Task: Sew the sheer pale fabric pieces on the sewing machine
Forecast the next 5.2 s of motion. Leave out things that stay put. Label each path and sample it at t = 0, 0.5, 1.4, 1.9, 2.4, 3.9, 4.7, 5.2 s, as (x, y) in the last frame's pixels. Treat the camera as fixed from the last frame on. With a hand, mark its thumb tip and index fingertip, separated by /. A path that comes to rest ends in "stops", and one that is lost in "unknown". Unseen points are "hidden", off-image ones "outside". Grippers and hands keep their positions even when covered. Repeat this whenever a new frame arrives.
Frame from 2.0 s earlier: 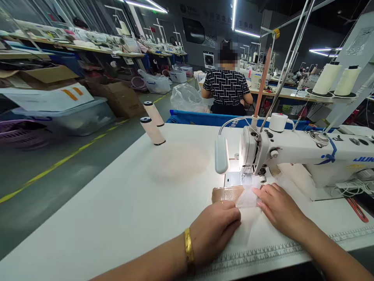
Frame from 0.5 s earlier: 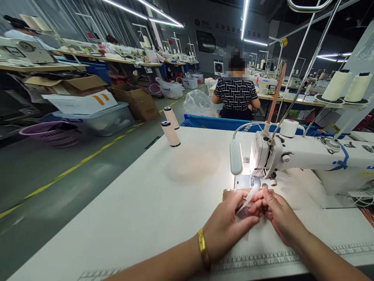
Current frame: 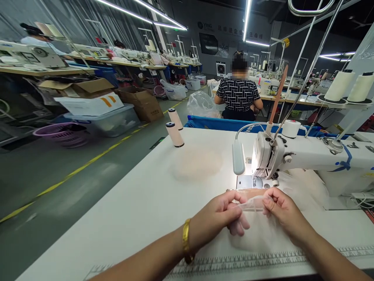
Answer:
sheer pale fabric piece: (255, 220) (256, 217) (257, 216) (258, 216) (258, 217) (257, 209) (257, 204) (258, 187)
left hand: (247, 210)/(245, 209) (259, 202)/(249, 203) (254, 196)/(252, 203) (255, 200)/(249, 203) (258, 200)/(256, 199) (251, 198)/(254, 196) (251, 241)/(253, 207) (249, 191)/(252, 189)
right hand: (263, 196)/(266, 207) (265, 202)/(271, 210) (257, 196)/(257, 196) (258, 195)/(259, 202) (259, 197)/(259, 204) (264, 192)/(256, 192) (258, 216)/(256, 203) (265, 187)/(261, 193)

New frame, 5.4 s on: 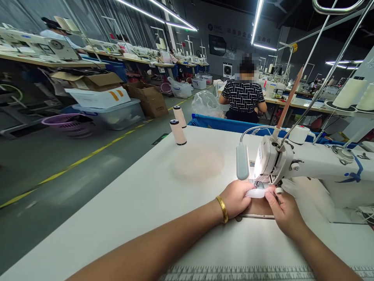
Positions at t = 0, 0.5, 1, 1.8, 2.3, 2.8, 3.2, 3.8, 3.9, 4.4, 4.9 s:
sheer pale fabric piece: (259, 192) (257, 206) (256, 206) (256, 192) (256, 201) (256, 198) (256, 197) (257, 192) (257, 192) (256, 189) (254, 202)
left hand: (247, 198)/(251, 200) (254, 209)/(253, 215) (252, 209)/(254, 215) (254, 191)/(255, 199) (250, 211)/(249, 218) (248, 205)/(251, 210) (245, 207)/(248, 212) (249, 197)/(248, 204) (249, 195)/(248, 202) (250, 194)/(249, 195) (252, 219)/(245, 212)
right hand: (268, 192)/(264, 197) (263, 206)/(265, 217) (263, 211)/(265, 219) (264, 193)/(261, 199) (259, 218)/(265, 221) (260, 210)/(263, 216) (260, 208)/(261, 213) (262, 201)/(257, 202) (262, 200)/(257, 199) (262, 200)/(256, 191) (262, 207)/(252, 205)

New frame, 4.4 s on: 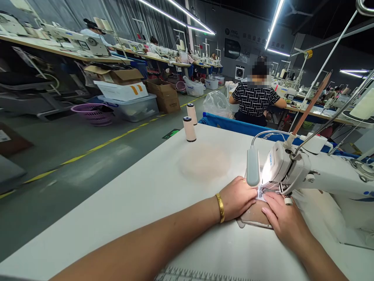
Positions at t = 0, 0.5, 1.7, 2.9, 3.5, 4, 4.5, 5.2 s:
sheer pale fabric piece: (261, 195) (260, 209) (261, 208) (261, 196) (258, 195) (243, 216) (248, 219) (250, 224)
left hand: (255, 200)/(254, 200) (256, 227)/(249, 218) (254, 219)/(255, 226) (255, 198)/(256, 203) (253, 195)/(248, 201) unknown
right hand: (267, 207)/(261, 197) (268, 216)/(257, 211) (274, 217)/(261, 215) (274, 207)/(262, 193) (266, 211)/(254, 204) (252, 228)/(244, 228) (260, 218)/(268, 232) (262, 211)/(260, 208)

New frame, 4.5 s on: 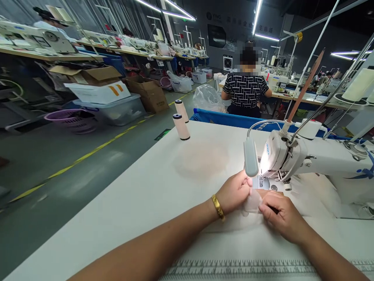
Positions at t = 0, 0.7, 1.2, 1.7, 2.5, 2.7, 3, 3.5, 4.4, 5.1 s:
sheer pale fabric piece: (250, 208) (253, 212) (254, 212) (253, 212) (258, 208) (259, 203) (259, 200) (259, 197) (259, 186) (260, 195)
left hand: (247, 191)/(248, 188) (261, 197)/(256, 202) (260, 199)/(255, 204) (261, 200)/(255, 204) (258, 197)/(258, 204) (256, 195)/(258, 200) (256, 194)/(258, 197) (258, 197)/(255, 197) (254, 189)/(260, 193) (251, 200)/(254, 206)
right hand: (261, 205)/(270, 217) (263, 199)/(261, 197) (264, 197)/(265, 204) (265, 198)/(266, 204) (268, 197)/(262, 203) (269, 195)/(261, 197) (269, 193)/(261, 193) (270, 196)/(261, 191) (268, 189)/(264, 192) (274, 202)/(266, 208)

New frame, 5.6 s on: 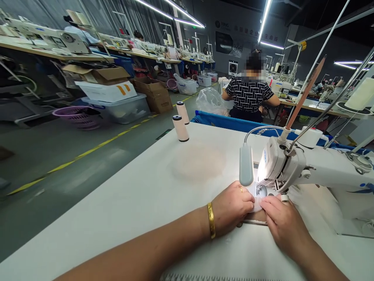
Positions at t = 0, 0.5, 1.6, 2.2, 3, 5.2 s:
sheer pale fabric piece: (257, 200) (258, 195) (257, 197) (265, 209) (261, 202) hidden
right hand: (272, 210)/(258, 208) (272, 206)/(259, 202) (275, 201)/(263, 197) (281, 204)/(271, 207) (273, 211)/(259, 209) (270, 209)/(257, 202)

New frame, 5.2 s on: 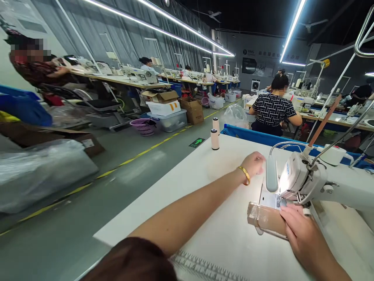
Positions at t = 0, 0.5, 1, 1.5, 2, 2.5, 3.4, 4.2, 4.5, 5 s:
sheer pale fabric piece: hidden hidden (241, 184) (284, 227) (283, 242) (281, 246) (271, 244) (274, 245) stops
right hand: (290, 222)/(277, 212) (287, 232)/(271, 221) (295, 257)/(285, 249) (295, 266)/(284, 259) (304, 254)/(295, 239) (288, 225)/(281, 221) (279, 217)/(281, 224) (283, 218)/(283, 226) (283, 220)/(281, 227) (283, 221)/(283, 229)

